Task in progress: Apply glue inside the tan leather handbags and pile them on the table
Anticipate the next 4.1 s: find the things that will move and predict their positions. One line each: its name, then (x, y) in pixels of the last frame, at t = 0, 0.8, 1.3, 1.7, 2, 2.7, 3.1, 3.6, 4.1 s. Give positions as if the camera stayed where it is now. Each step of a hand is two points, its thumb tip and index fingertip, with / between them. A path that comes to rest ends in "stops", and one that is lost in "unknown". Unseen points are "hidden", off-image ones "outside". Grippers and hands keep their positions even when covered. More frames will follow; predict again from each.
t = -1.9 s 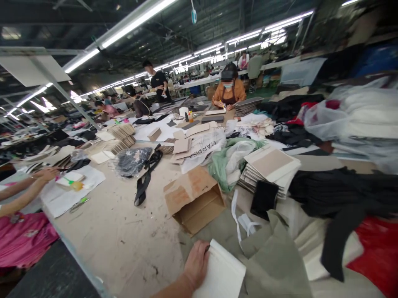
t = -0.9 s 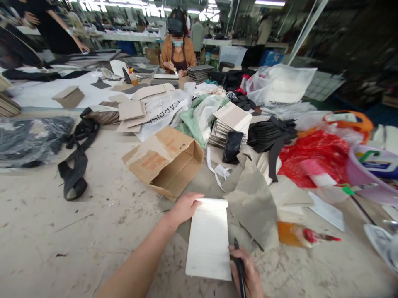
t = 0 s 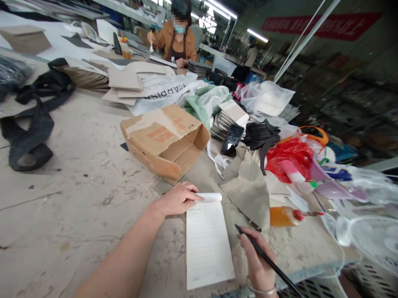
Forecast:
white lined notepad: (208, 240) (203, 236) (203, 236) (203, 235) (203, 235) (203, 235) (203, 235) (203, 235) (202, 231)
black pen: (267, 260) (226, 226) (225, 226) (225, 225) (226, 226) (229, 227) (227, 225) (231, 227) (251, 234)
left hand: (195, 201)/(204, 200) (195, 199)/(204, 198) (194, 199)/(205, 198) (195, 199)/(205, 198) (194, 199)/(205, 198) (194, 199)/(205, 198) (195, 199)/(205, 198) (194, 199)/(204, 197) (197, 193)/(203, 179)
right hand: (241, 235)/(241, 228) (207, 212)/(209, 214) (206, 212)/(209, 214) (206, 212)/(208, 214) (207, 211)/(209, 213) (209, 211)/(210, 214) (208, 210)/(210, 212) (210, 214)/(210, 215) (234, 210)/(238, 203)

